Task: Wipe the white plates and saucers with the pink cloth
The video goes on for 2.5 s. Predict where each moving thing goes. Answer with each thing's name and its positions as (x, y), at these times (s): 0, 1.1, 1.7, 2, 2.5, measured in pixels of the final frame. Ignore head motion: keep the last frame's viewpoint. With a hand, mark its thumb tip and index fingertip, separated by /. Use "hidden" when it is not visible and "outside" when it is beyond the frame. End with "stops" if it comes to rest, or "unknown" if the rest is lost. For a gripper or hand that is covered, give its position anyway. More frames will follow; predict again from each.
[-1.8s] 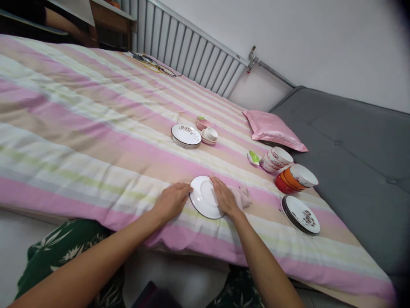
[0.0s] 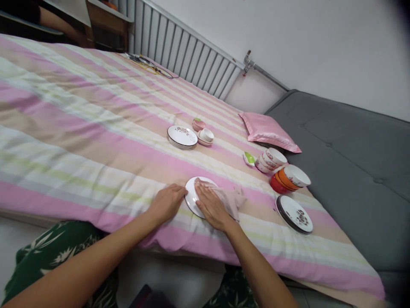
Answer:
right hand: (197, 202)/(194, 185) (210, 215)/(207, 196) (195, 213)/(192, 194) (194, 201)/(190, 186) (204, 185)/(199, 177)

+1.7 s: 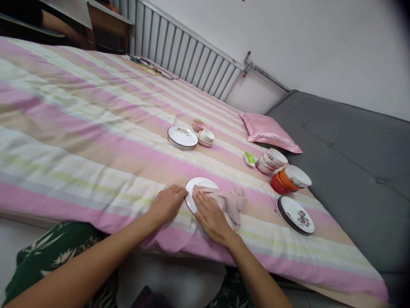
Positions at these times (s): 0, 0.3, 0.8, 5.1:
pink cloth: (228, 202) (230, 200) (235, 197) (229, 204)
right hand: (196, 214)/(193, 195) (195, 202)/(190, 187) (204, 186)/(199, 178) unknown

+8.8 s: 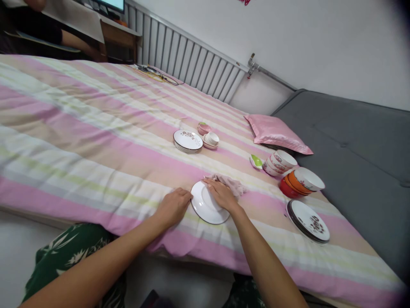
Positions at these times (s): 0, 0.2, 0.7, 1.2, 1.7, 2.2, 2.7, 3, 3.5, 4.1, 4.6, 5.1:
pink cloth: (231, 185) (233, 187) (239, 195) (240, 199) (237, 204) (226, 198) (231, 192) (236, 192) (236, 198) (230, 199) stops
right hand: (210, 185)/(203, 180) (215, 186)/(209, 181) (223, 202)/(223, 190) (228, 219)/(226, 203) (224, 233)/(213, 216) (198, 215)/(192, 200) (198, 190)/(194, 183) (214, 190)/(211, 182) (222, 215)/(221, 200) (216, 219)/(206, 207) (214, 215)/(207, 203) (208, 214)/(203, 198)

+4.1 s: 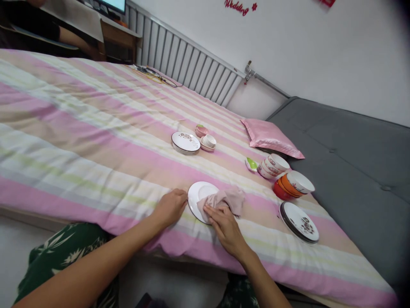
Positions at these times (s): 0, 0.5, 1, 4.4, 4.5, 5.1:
right hand: (213, 219)/(203, 207) (211, 215)/(204, 204) (206, 214)/(200, 199) (215, 202)/(219, 194) (215, 205)/(221, 197) (222, 211)/(231, 204)

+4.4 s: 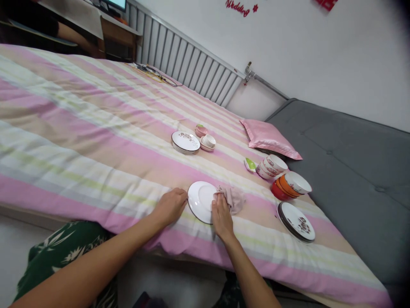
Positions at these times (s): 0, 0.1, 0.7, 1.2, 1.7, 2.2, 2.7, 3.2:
white floral plate with dark rim: hidden (205, 202) (206, 202) (207, 202) (206, 201) (209, 197) (220, 180) (260, 178)
right hand: (214, 202)/(218, 193) (214, 205)/(220, 197) (221, 211)/(230, 204) (222, 219)/(227, 198) (218, 227)/(204, 200) (221, 215)/(211, 194) (233, 181)/(231, 178) (265, 190)/(266, 186)

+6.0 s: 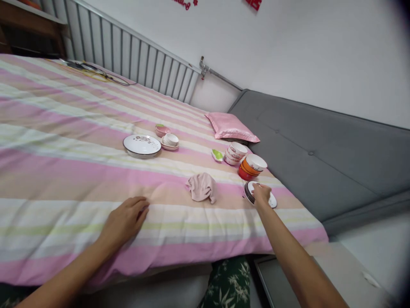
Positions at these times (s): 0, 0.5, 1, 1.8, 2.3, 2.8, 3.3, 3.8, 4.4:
pink cloth: (202, 187) (195, 188) (197, 187) (197, 185) (196, 185) (200, 184) (184, 173) (155, 187) (168, 193)
white floral plate with dark rim: (142, 145) (142, 145) (143, 147) (144, 147) (160, 178) (160, 195) (160, 195) (158, 199) (158, 196)
left hand: (148, 208)/(149, 205) (141, 202)/(145, 200) (152, 160)/(152, 152) (153, 159)/(152, 154) (151, 193)/(164, 190) (150, 203)/(142, 185) (147, 204)/(137, 187) (146, 205)/(137, 188) (145, 206)/(135, 190)
right hand: (250, 180)/(253, 181) (185, 188)/(192, 179) (188, 187)/(194, 180) (190, 186)/(194, 179) (190, 186)/(194, 179) (196, 188)/(195, 180) (183, 176)/(184, 163) (156, 187)/(168, 175) (153, 195)/(164, 183)

